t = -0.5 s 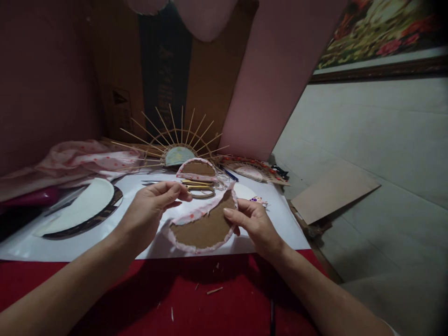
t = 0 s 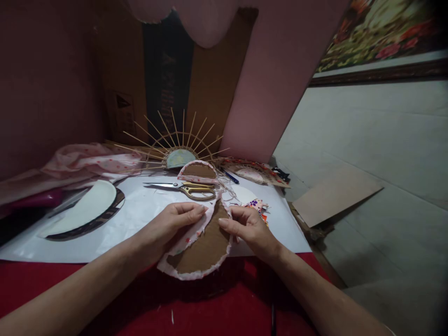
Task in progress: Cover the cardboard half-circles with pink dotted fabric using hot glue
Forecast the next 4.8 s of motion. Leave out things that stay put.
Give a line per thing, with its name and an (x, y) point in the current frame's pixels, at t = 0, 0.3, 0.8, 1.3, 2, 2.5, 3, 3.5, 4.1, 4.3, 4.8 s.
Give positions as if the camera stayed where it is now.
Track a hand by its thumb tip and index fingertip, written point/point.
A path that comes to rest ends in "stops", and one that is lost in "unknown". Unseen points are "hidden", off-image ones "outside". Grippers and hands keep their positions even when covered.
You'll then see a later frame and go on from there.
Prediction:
large cardboard half-circle edged with pink dotted fabric: (202, 245) (203, 255) (201, 244) (198, 249) (206, 267) (207, 271) (205, 275) (203, 281) (203, 282) (205, 278) (203, 271)
floral hot glue gun: (258, 208) (258, 208) (255, 212) (277, 180) (242, 196) (244, 199) (237, 204) (234, 205) (235, 205) (237, 205) (243, 207)
left hand: (210, 212)/(211, 222) (214, 220)/(221, 220) (207, 207)/(204, 214) (209, 210)/(211, 197) (219, 229)/(225, 208) (220, 229)/(223, 207) (220, 220)/(220, 222) (214, 222)/(217, 225) (213, 215)/(213, 213) (223, 225)/(215, 224) (224, 230)/(218, 228)
right hand: (218, 222)/(226, 231) (215, 228)/(221, 235) (252, 228)/(260, 210) (254, 198)/(263, 214) (225, 213)/(226, 207) (228, 214)/(227, 218) (221, 225)/(228, 218) (217, 229)/(219, 226) (219, 229)/(222, 225) (219, 225)/(227, 219) (223, 223)/(228, 215)

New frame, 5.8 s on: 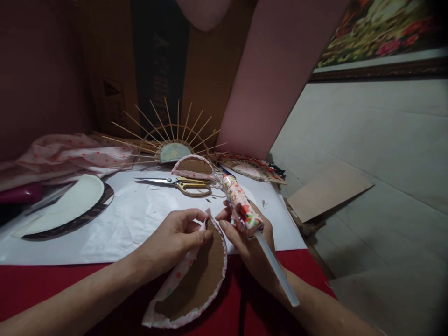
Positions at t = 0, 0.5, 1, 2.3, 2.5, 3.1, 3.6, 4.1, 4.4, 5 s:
large cardboard half-circle edged with pink dotted fabric: (194, 277) (196, 274) (198, 276) (197, 279) (198, 277) (199, 281) (199, 282) (198, 286) (198, 288) (198, 293)
floral hot glue gun: (241, 205) (243, 202) (235, 198) (232, 202) (232, 200) (235, 202) (231, 204) stops
left hand: (219, 232)/(214, 229) (220, 232)/(213, 230) (219, 235)/(210, 227) (219, 235)/(214, 226) (221, 235)/(216, 225) (221, 232)/(215, 226) (217, 220)/(214, 225) (208, 224)/(210, 229) (202, 229)/(208, 234) (204, 232)/(214, 240)
right hand: (221, 219)/(224, 215) (223, 218)/(222, 212) (218, 217)/(217, 208) (216, 220)/(215, 213) (217, 219)/(214, 214) (218, 218)/(217, 214) (215, 223)/(215, 217) (215, 227)/(215, 218) (215, 225)/(213, 219) (214, 227)/(211, 217)

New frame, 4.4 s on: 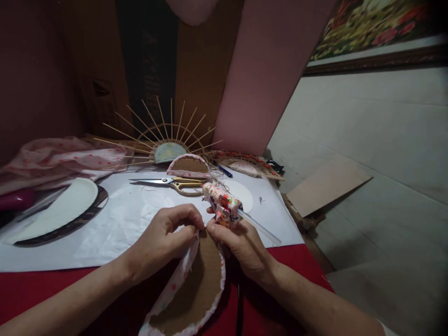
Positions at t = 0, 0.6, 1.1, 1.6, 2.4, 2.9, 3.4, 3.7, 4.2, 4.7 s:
large cardboard half-circle edged with pink dotted fabric: (192, 288) (192, 294) (192, 287) (195, 273) (196, 267) stops
floral hot glue gun: (223, 203) (222, 204) (226, 203) (233, 197) (237, 198) (237, 196) (236, 195) (238, 197) (226, 209) (233, 207)
left hand: (196, 229)/(202, 234) (197, 232)/(208, 240) (211, 228)/(207, 225) (211, 237)/(219, 222) (215, 238)/(220, 220) (215, 239)/(222, 214) (215, 236)/(218, 212) (213, 234)/(215, 210) (216, 237)/(221, 211) (216, 236)/(221, 213)
right hand: (209, 225)/(207, 219) (208, 227)/(206, 216) (212, 224)/(212, 228) (216, 216)/(215, 218) (220, 215)/(220, 218) (219, 214)/(221, 214) (220, 212)/(222, 211) (219, 215)/(226, 210) (214, 226)/(220, 213) (219, 225)/(224, 213)

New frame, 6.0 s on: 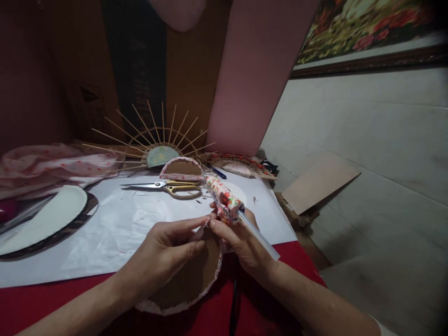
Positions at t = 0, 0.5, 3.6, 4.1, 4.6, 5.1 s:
large cardboard half-circle edged with pink dotted fabric: (188, 272) (171, 241) (166, 250) (165, 250) (167, 251) (168, 252)
floral hot glue gun: (225, 200) (235, 196) (229, 220) (229, 217) (226, 219) (221, 219)
left hand: (207, 243)/(213, 217) (188, 211)/(188, 192) (189, 221)/(194, 198) (190, 222)/(195, 199) (192, 224)/(199, 204) (192, 226)/(201, 203)
right hand: (210, 221)/(213, 215) (219, 208)/(213, 223) (221, 230)/(221, 242) (219, 228)/(216, 233) (218, 232)/(222, 246) (211, 235)/(222, 253)

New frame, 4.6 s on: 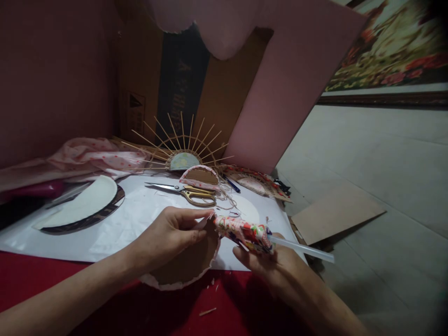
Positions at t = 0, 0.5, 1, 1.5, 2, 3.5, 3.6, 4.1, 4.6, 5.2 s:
large cardboard half-circle edged with pink dotted fabric: (188, 253) (188, 255) (187, 255) (186, 256) (187, 256) (187, 255) (187, 254) (187, 258) (190, 254) (202, 262)
floral hot glue gun: (245, 233) (242, 233) (243, 231) (246, 230) (244, 230) (269, 197) (258, 203) (245, 220) (250, 213) (250, 213)
left hand: (213, 231)/(221, 213) (213, 233)/(221, 212) (211, 233)/(218, 211) (211, 233)/(219, 213) (211, 234)/(219, 212) (213, 225)/(212, 206) (211, 222)/(210, 204) (213, 228)/(213, 206) (213, 225)/(214, 204) (220, 232)/(220, 212)
right hand: (237, 245)/(238, 260) (232, 246)/(240, 267) (231, 242)/(242, 261) (234, 239)/(252, 261) (232, 242)/(248, 262) (258, 210)/(258, 212) (255, 213)/(256, 213) (247, 229)/(252, 222) (223, 217)/(215, 230) (231, 219)/(230, 247)

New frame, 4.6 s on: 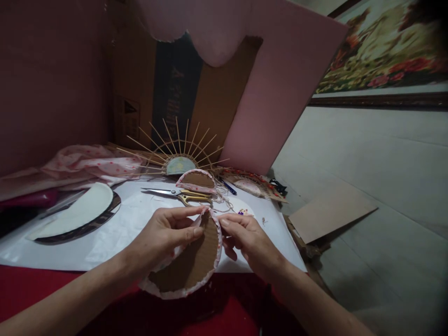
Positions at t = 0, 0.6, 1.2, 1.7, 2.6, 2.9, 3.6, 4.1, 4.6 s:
large cardboard half-circle edged with pink dotted fabric: (188, 259) (199, 265) (201, 267) (203, 269) (197, 286) (196, 291) (201, 286) (196, 285) (198, 280)
left hand: (209, 229)/(210, 208) (216, 236)/(216, 215) (213, 241)/(218, 218) (209, 245)/(221, 222) (214, 233)/(211, 243) (216, 233)/(209, 244) (217, 231)/(215, 242) (213, 222)/(214, 242) (217, 229)/(212, 243)
right hand: (219, 221)/(211, 234) (227, 222)/(227, 250) (222, 228)/(219, 240) (221, 231)/(216, 240) (217, 243)/(217, 260) (215, 244)/(215, 262) (219, 236)/(218, 253) stops

